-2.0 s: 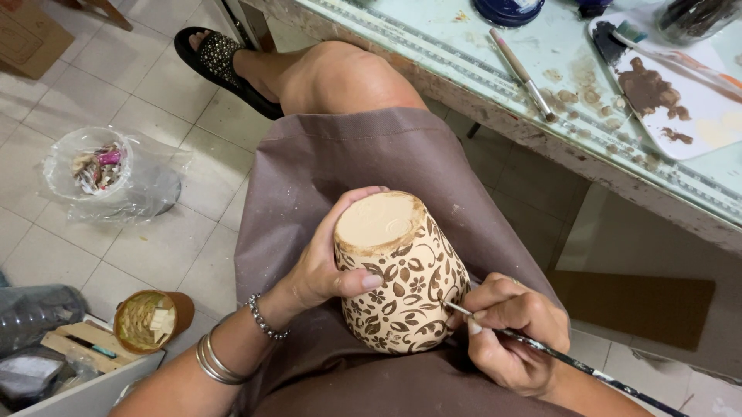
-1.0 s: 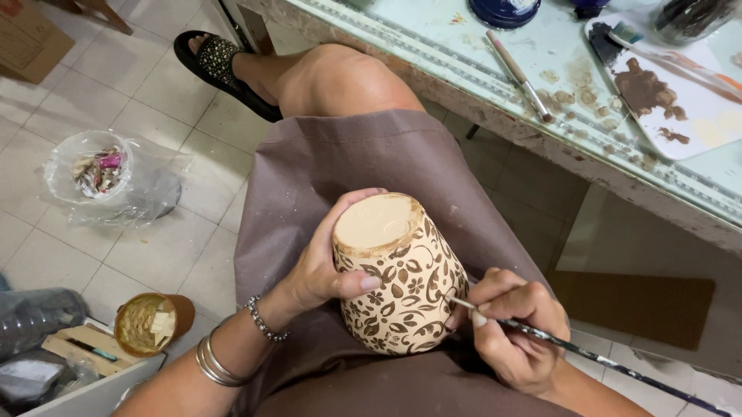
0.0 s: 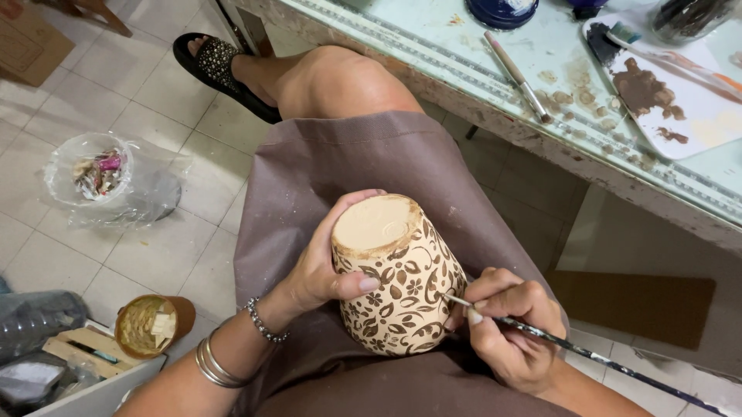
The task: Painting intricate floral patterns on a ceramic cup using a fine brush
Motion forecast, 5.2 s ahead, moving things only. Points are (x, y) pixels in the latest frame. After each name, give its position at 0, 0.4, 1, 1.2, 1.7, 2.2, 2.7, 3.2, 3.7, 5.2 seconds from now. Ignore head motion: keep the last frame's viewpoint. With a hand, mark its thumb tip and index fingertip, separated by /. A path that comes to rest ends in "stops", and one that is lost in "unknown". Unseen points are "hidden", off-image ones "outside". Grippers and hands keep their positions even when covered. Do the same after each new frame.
long black fine-tipped paintbrush: (579, 351) (631, 270) (648, 117) (646, 116) (711, 80) outside outside outside outside (547, 337)
left hand: (372, 284)/(380, 196) (375, 283)/(382, 196) (374, 282)/(383, 197) (374, 281)/(383, 197) (373, 283)/(383, 200) (374, 281)/(385, 198) (373, 282)/(384, 200) (372, 282)/(383, 199) (373, 281)/(384, 198) (348, 290)/(374, 196)
right hand: (475, 313)/(485, 315) (584, 250)/(590, 242) (615, 94)/(619, 87) (618, 93)/(620, 86) (634, 72)/(631, 74) (667, 54)/(669, 51) (703, 63)/(704, 65) (682, 65)/(675, 72) (680, 64)/(671, 70) (475, 302)/(484, 302)

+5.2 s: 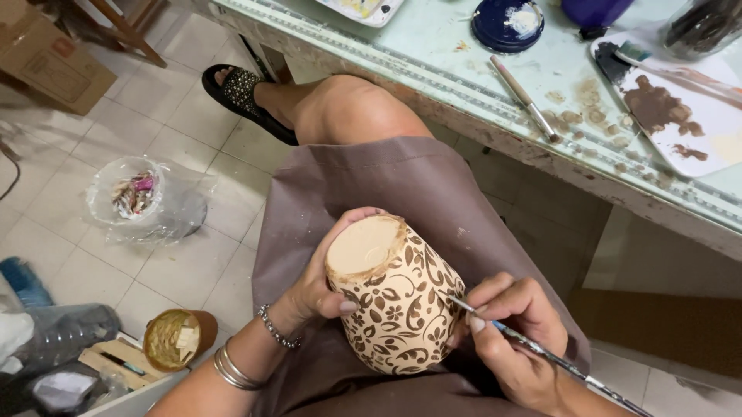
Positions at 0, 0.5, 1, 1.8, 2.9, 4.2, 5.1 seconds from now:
long black fine-tipped paintbrush: (550, 357) (549, 356) (553, 356) (557, 360) (566, 357) (582, 355) (582, 355)

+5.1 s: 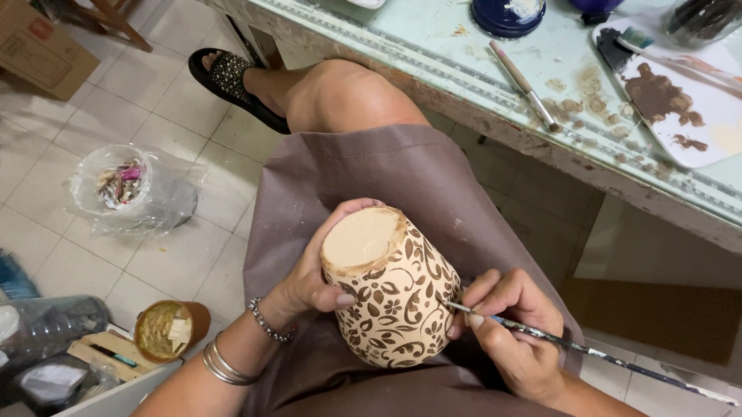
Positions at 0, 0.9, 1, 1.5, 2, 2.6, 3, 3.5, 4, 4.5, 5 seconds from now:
long black fine-tipped paintbrush: (583, 350) (596, 347) (597, 349) (595, 348) (597, 349) (566, 359) (558, 357) (565, 357) (569, 357) stops

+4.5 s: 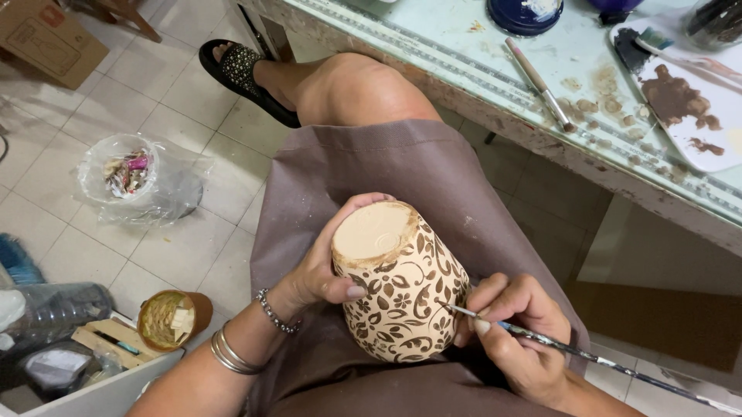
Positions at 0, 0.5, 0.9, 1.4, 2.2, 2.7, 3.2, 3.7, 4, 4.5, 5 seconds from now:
long black fine-tipped paintbrush: (582, 356) (584, 357) (552, 354) (553, 361) (565, 353) (566, 356) (567, 353) (579, 353) (569, 354) (573, 355) (564, 348)
right hand: (483, 320)/(492, 322) (484, 322)/(491, 321) (474, 316)/(484, 315) (460, 331)/(469, 328) (466, 314)/(474, 315) (461, 319)/(471, 317) (466, 313)/(476, 311) (474, 310)/(482, 309) (469, 315)/(477, 314) (476, 314)/(484, 312) (473, 309)/(478, 307)

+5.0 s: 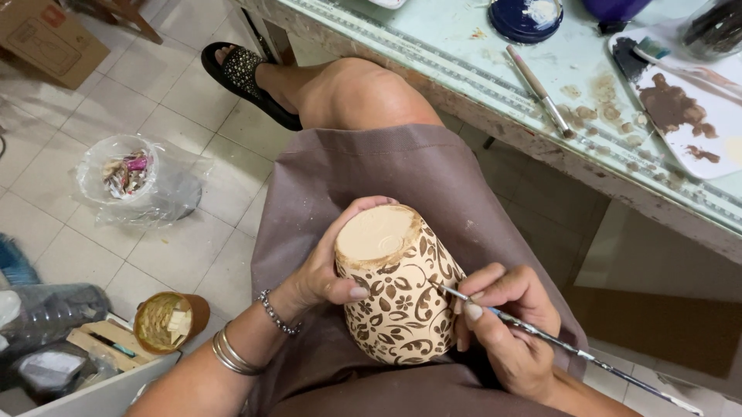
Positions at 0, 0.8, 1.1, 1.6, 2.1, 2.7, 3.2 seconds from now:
cream ceramic cup with brown floral pattern: (400, 285) (400, 286) (383, 291) (352, 313) (447, 207) (371, 239) (415, 255)
long black fine-tipped paintbrush: (566, 346) (587, 346) (605, 334) (466, 322) (540, 319) (617, 373) outside
left hand: (362, 291)/(392, 205) (362, 290)/(390, 204) (344, 293)/(373, 199) (343, 291)/(368, 187) (281, 274)/(273, 225) (369, 326)/(360, 257) (386, 316)/(381, 276)
right hand: (475, 308)/(481, 306) (496, 304)/(505, 304) (575, 304)/(575, 289) (424, 391)/(418, 281) (423, 316)/(551, 241) (606, 354)/(553, 286) (492, 353)/(494, 349)

